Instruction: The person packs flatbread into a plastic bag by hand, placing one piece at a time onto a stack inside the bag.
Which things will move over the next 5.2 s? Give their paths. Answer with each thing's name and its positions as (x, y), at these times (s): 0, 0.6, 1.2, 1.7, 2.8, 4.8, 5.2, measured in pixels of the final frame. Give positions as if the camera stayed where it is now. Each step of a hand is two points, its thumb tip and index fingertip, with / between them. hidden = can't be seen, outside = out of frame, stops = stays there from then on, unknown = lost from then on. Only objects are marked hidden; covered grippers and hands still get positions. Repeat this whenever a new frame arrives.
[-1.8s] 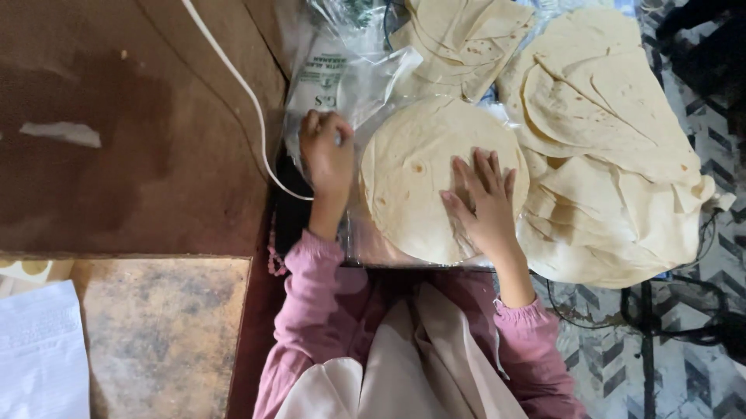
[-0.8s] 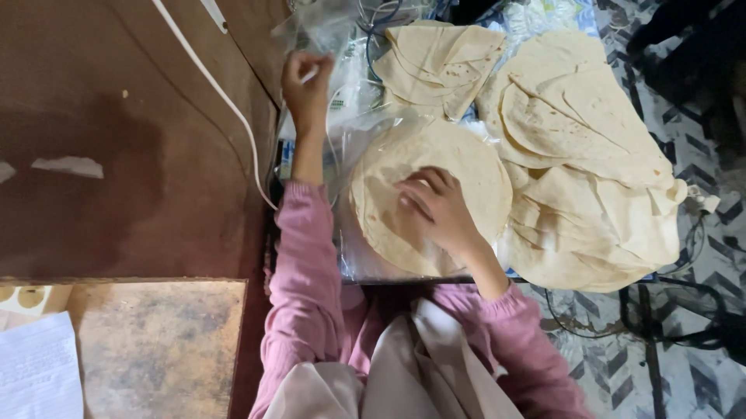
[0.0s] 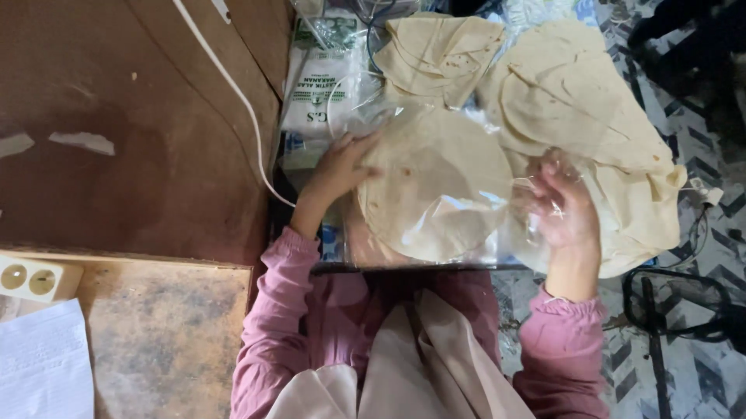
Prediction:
clear plastic sheet: (449, 186) (408, 258) (432, 181) (433, 179) (433, 176) (433, 194) (433, 194)
creased round flatbread: (569, 102) (569, 102) (569, 102) (569, 102) (569, 102) (663, 147) (544, 241)
left hand: (380, 166)/(378, 131) (358, 183)/(362, 120) (364, 124)/(366, 133) (362, 165)/(360, 170) (432, 180)/(429, 152) (460, 197)/(449, 171) (506, 276)/(527, 254)
right hand: (550, 171)/(550, 172) (430, 276)/(425, 279) (497, 148)/(509, 152) (497, 148)/(517, 146) (450, 178)/(444, 151) outside (577, 218)/(606, 216)

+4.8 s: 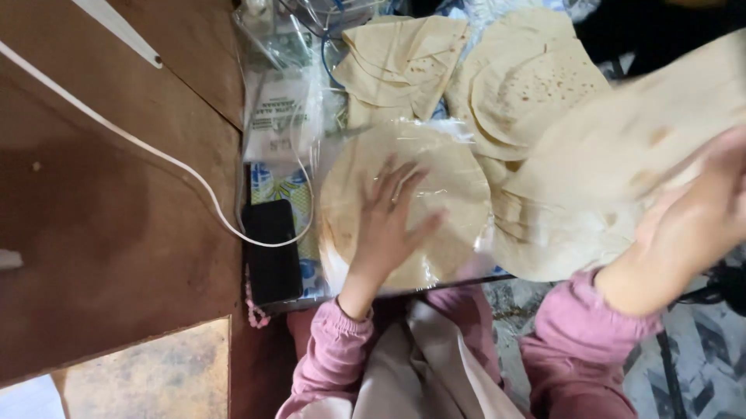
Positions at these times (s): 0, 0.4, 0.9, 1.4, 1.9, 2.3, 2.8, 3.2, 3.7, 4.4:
creased round flatbread: (629, 134) (517, 253) (506, 328) (503, 303) (407, 214) (424, 163) (412, 207) (411, 207) (417, 211) (414, 206)
left hand: (431, 207)/(418, 182) (481, 294)/(499, 269) (520, 346)/(492, 284) (388, 284)/(412, 280) (336, 196)/(339, 189) (339, 161)/(335, 128) (345, 213)/(329, 189) (360, 238)/(299, 203) (357, 241)/(356, 218) (348, 247)/(326, 218)
right hand: outside/(744, 130) (547, 223)/(577, 219) (533, 299)/(522, 291) (574, 271)/(557, 270) (476, 182)/(475, 166) (498, 149)/(506, 123) (482, 197)/(487, 172) (472, 209)/(488, 169) (480, 205)/(461, 188) (488, 209)/(492, 192)

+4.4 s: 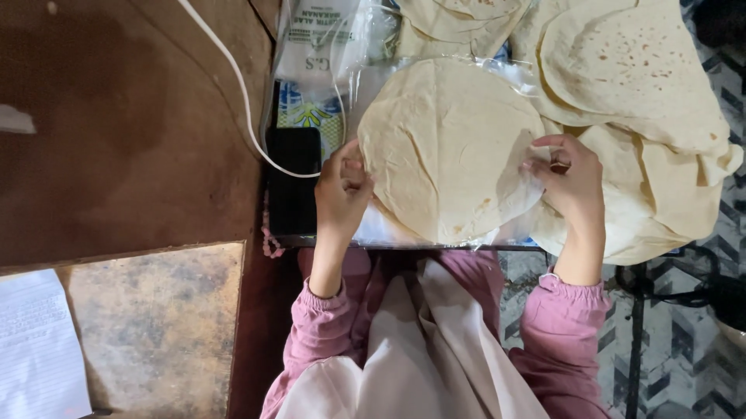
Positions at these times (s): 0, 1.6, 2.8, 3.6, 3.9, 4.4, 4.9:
creased round flatbread: (449, 149) outside stops
round flatbread with large brown spot: (618, 61) (627, 55) (552, 288) (447, 146) (445, 142) (449, 141) (454, 142)
left hand: (373, 179)/(355, 144) (352, 81)/(327, 53) (492, 242)/(491, 159) (383, 111)/(373, 92) (375, 105)/(368, 94) (382, 127)/(366, 104) (407, 142)/(408, 102)
right hand: (528, 165)/(537, 147) (559, 93)/(595, 55) outside/(700, 289) (516, 119)/(517, 112) (522, 116)/(525, 95) (520, 131)/(535, 104) (499, 133)/(516, 97)

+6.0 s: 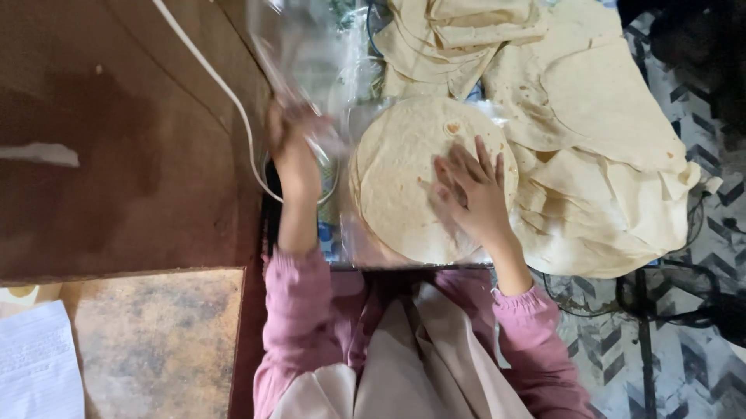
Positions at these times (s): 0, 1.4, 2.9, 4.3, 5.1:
clear plastic sheet: (297, 70) (434, 197) (708, 229) (429, 191) (429, 193)
left hand: (308, 122)/(297, 96) (425, 219)/(388, 227) (306, 47)/(317, 9) (366, 194)/(341, 161) (354, 192)/(332, 164)
right hand: (435, 187)/(436, 163) (430, 234)/(437, 214) (745, 261)/outside (503, 169)/(506, 188) (508, 201)/(521, 197)

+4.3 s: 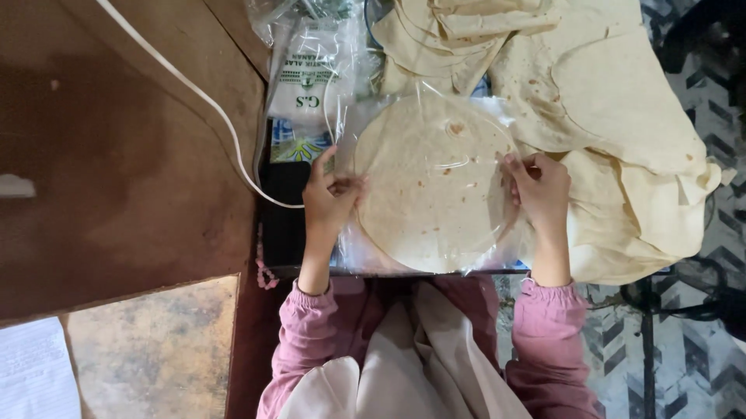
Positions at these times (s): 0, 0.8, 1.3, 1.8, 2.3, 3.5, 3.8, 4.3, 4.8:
speckled round flatbread: (618, 93) (618, 93) (618, 93) (641, 92) (659, 97) (504, 338) (552, 337) (449, 188) (437, 172)
left hand: (364, 183)/(338, 149) (351, 182)/(328, 153) (348, 178)/(325, 158) (465, 218)/(467, 166) (468, 223)/(467, 171) (474, 368)/(502, 294) (451, 352)/(454, 316) (388, 121)/(380, 104) (371, 133)/(348, 97)
right hand: (508, 157)/(510, 177) (512, 190)/(525, 186) (527, 187)/(524, 177) (551, 99)/(593, 75) (690, 126)/(681, 115) (549, 311)/(531, 314) (617, 299)/(592, 295) (554, 125)/(545, 128) (511, 130)/(520, 114)

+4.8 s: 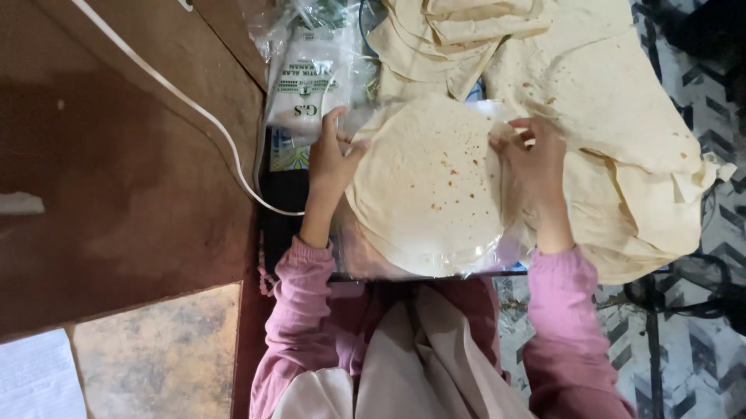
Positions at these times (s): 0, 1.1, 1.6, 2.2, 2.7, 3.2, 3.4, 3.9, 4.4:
speckled round flatbread: (431, 184) (435, 170) (440, 180) (447, 144) (478, 39) stops
clear plastic sheet: (280, 29) (300, 53) (328, 56) (324, 81) (406, 159) (447, 232) (425, 340) (274, 97) (307, 86)
left hand: (366, 146)/(342, 111) (305, 44)/(278, 41) (291, 37)/(286, 32) (288, 107)/(281, 98) (398, 194)/(391, 175) (387, 248)/(376, 229) (369, 304)/(405, 241) (275, 138)/(254, 123) (326, 118)/(312, 88)
right hand: (503, 140)/(512, 124) (444, 202)/(455, 154) (433, 240)/(449, 177) (477, 128)/(472, 133) (459, 176)/(457, 180) (529, 206)/(526, 199) (481, 294)/(465, 285) (543, 135)/(540, 115) (512, 109)/(521, 85)

